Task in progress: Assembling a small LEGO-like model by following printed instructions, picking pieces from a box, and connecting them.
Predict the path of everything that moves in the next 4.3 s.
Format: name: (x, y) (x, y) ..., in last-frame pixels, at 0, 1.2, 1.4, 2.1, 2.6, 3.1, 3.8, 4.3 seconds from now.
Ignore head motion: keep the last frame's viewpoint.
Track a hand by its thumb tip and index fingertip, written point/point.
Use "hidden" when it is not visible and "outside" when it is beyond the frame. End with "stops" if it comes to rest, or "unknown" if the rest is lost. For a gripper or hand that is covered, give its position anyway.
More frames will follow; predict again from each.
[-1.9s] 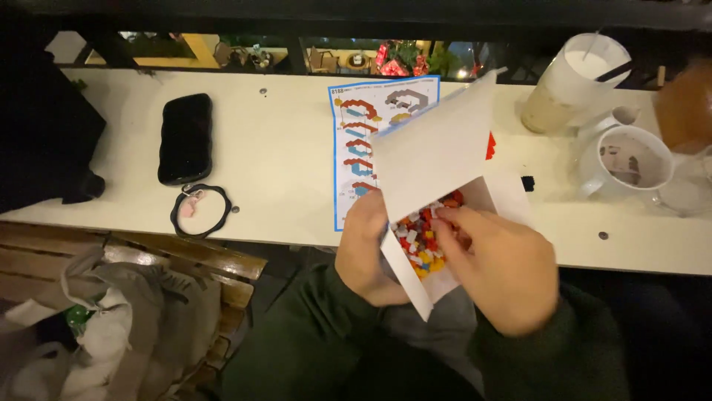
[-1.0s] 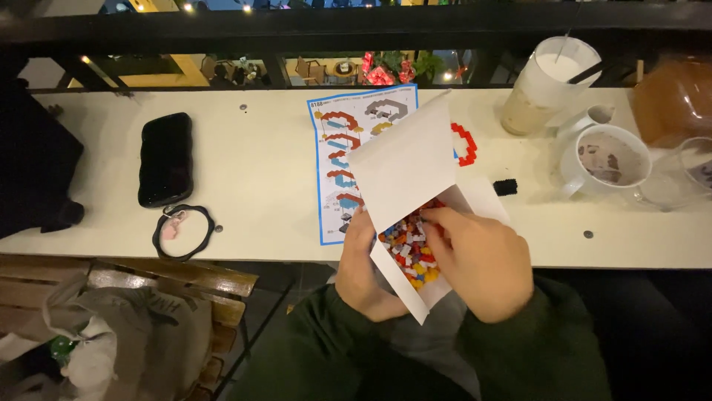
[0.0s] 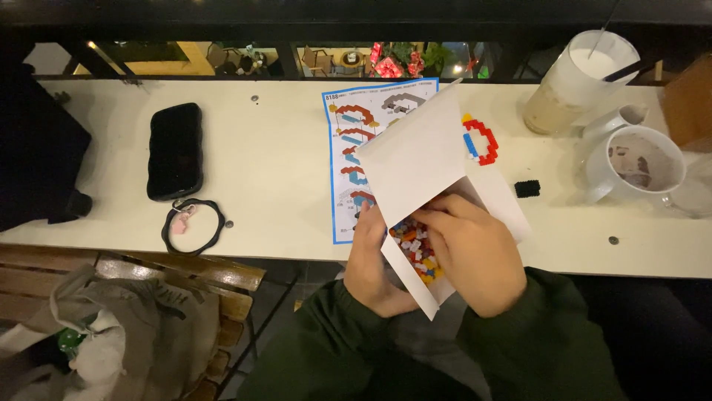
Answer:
open cardboard box of bricks: (423, 228) (397, 216) (358, 207) (366, 213) (381, 225) (388, 225) (371, 219) (331, 205)
tiny blue brick: hidden (428, 215) (507, 177) (463, 197) stops
tiny blue brick: hidden hidden hidden hidden hidden hidden (372, 230) (506, 189)
left hand: (451, 289)/(392, 210) (368, 189)/(417, 185) (301, 201)/(369, 182) (308, 205)/(363, 191) (373, 272)/(354, 204) (416, 287)/(360, 221) (410, 265)/(351, 212) (373, 244)/(319, 209)
right hand: (429, 222)/(416, 215) (428, 222)/(445, 206) (493, 188)/(507, 178) (513, 181)/(507, 169) (373, 236)/(370, 233) (371, 236)/(391, 237) (375, 235)/(382, 225) (518, 195)/(515, 191)

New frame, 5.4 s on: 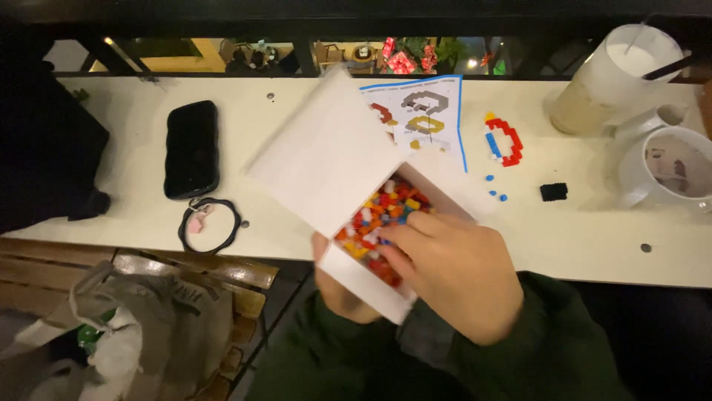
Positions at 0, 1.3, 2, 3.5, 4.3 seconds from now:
open cardboard box of bricks: (376, 221) (232, 160) stops
tiny blue brick: (503, 197) (491, 194) (499, 201) (496, 208) (497, 212)
left hand: (306, 216)/(213, 184) (484, 217)/(485, 202) (485, 216)/(481, 204) (484, 212)/(483, 209) (484, 215)/(483, 212)
right hand: (392, 242)/(401, 246) (498, 202)/(495, 190) (505, 210)/(501, 199) (497, 214)/(497, 209) (498, 199)/(499, 193)

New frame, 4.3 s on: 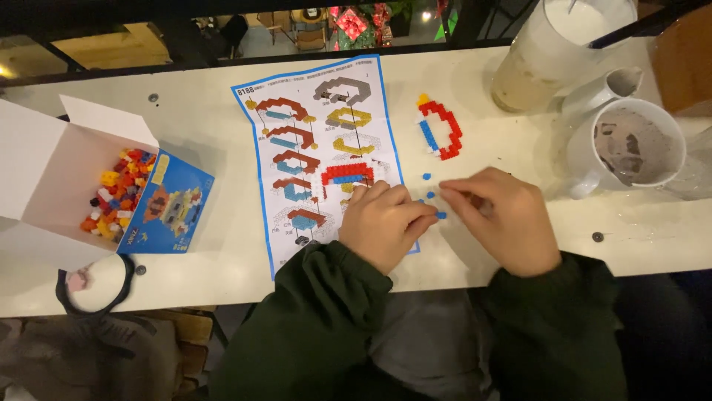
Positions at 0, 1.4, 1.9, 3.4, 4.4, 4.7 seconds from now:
tiny blue brick: (429, 194) (446, 214) (446, 214) hidden (449, 215) (449, 216)
tiny blue brick: (426, 176) (426, 176) (426, 176) (426, 176) (464, 222) (465, 223)
right hand: (444, 197)/(445, 191) (451, 218)/(447, 211) (451, 216)/(448, 209) (452, 217)/(451, 214) (474, 227)/(469, 217) (474, 234)/(469, 215)

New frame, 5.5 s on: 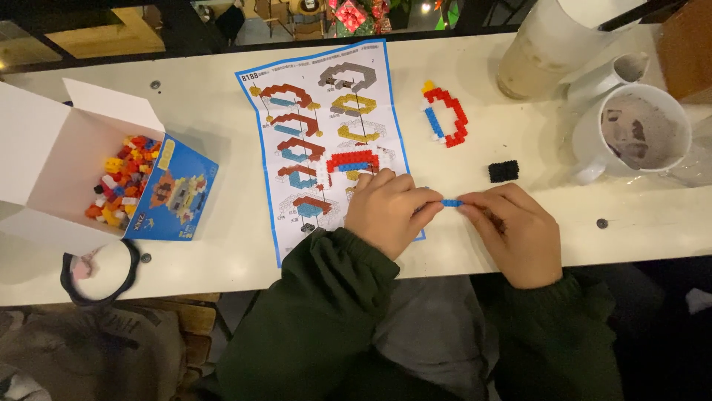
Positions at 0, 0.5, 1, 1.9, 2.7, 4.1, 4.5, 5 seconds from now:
right hand: (465, 204)/(465, 199) (463, 205)/(463, 200) (468, 205)/(468, 200) (464, 206)/(464, 200) (462, 215)/(460, 197) (454, 204)/(451, 194) stops

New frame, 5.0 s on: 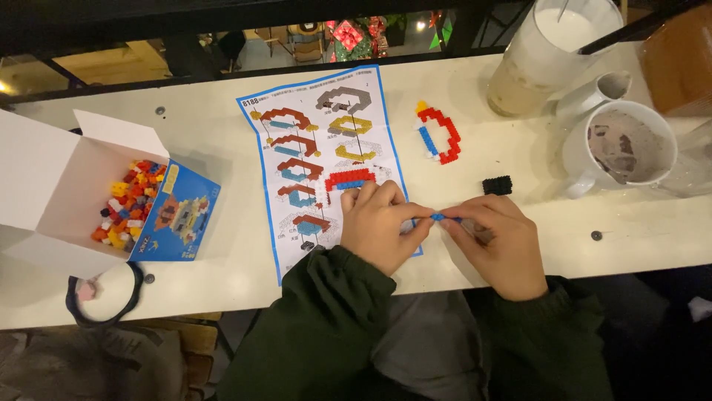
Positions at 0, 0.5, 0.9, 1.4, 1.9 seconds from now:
tiny blue brick: (435, 216) (434, 216) (434, 217) (431, 220) (401, 176)
left hand: (428, 219)/(425, 215) (427, 219)/(423, 217) (427, 219)/(421, 224) (394, 248)/(401, 211) (339, 178)/(352, 158)
right hand: (445, 221)/(442, 214) (445, 221)/(443, 214) (445, 221)/(443, 216) (439, 226)/(439, 219) (400, 195)/(402, 167)

